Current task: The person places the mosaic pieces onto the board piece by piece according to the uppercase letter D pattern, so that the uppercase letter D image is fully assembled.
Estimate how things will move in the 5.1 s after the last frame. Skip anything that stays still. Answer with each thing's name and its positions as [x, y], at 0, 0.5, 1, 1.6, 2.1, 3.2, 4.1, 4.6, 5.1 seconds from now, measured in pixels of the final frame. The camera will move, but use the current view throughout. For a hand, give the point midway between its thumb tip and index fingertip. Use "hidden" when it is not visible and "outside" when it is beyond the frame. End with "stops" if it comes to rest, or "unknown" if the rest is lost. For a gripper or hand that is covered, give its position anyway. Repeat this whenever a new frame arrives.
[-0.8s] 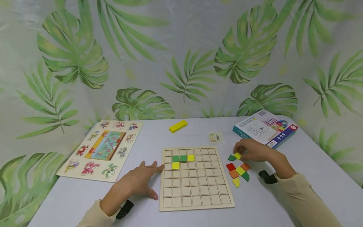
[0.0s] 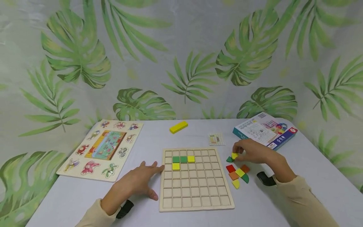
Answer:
yellow square tile: [235, 156] [213, 157] [194, 161] [179, 168] [176, 171] stops
right hand: [235, 157] [214, 159] [195, 163] [180, 170] [179, 172] [180, 172] [188, 171] [216, 170] [234, 169]

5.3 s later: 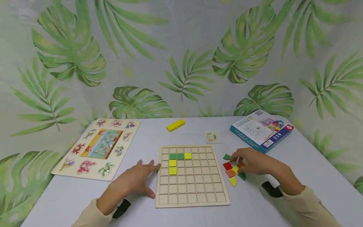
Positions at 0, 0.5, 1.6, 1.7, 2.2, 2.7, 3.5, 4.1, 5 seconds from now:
yellow square tile: [235, 169] [236, 170] [236, 168] [235, 167] [220, 162] [193, 164] [174, 175] [172, 179] [172, 179]
right hand: [234, 167] [237, 169] [238, 169] [237, 168] [222, 161] [196, 162] [177, 172] [177, 179] [177, 179]

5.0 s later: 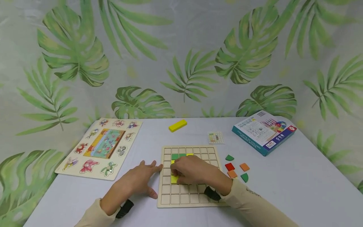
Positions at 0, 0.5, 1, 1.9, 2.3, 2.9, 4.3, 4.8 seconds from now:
orange square tile: [244, 167] [244, 167] [244, 167] [244, 167] [244, 167] [244, 167] [189, 175] [177, 185]
right hand: [179, 180] [179, 180] [189, 177] [240, 165] [245, 168] [244, 168] [191, 178] [180, 186]

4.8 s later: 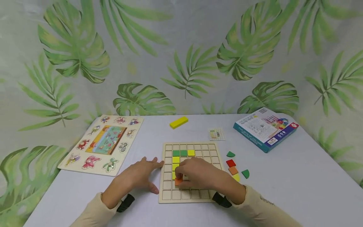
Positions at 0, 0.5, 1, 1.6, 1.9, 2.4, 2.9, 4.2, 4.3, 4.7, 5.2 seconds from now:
right hand: [181, 183] [179, 186] [180, 186] [183, 183] [202, 175] [223, 167] [231, 170] [232, 168] [232, 169] stops

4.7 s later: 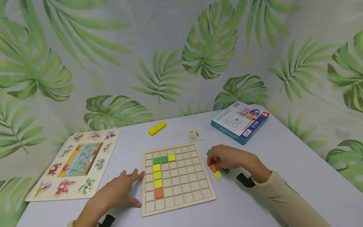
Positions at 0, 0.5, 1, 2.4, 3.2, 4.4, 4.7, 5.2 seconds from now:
orange square tile: [214, 168] [214, 168] [202, 165] [167, 188] stops
yellow quarter-circle tile: [217, 175] [217, 175] [217, 175] [217, 175] [217, 175] [216, 175] [215, 174] [206, 171]
right hand: [214, 167] [215, 167] [204, 164] [167, 186] [171, 189] [215, 176] [215, 176] [206, 172]

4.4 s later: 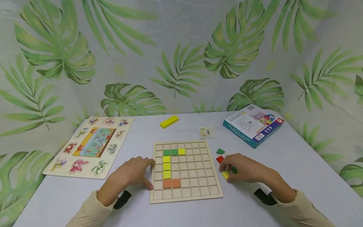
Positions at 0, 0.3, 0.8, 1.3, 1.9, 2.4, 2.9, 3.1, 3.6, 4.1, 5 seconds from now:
yellow quarter-circle tile: [226, 175] [225, 174] [216, 170] [198, 171] [186, 181] stops
right hand: [225, 176] [225, 176] [216, 171] [198, 174] [186, 184] [187, 183] [187, 182] [188, 181] [207, 176] [220, 169] [235, 170]

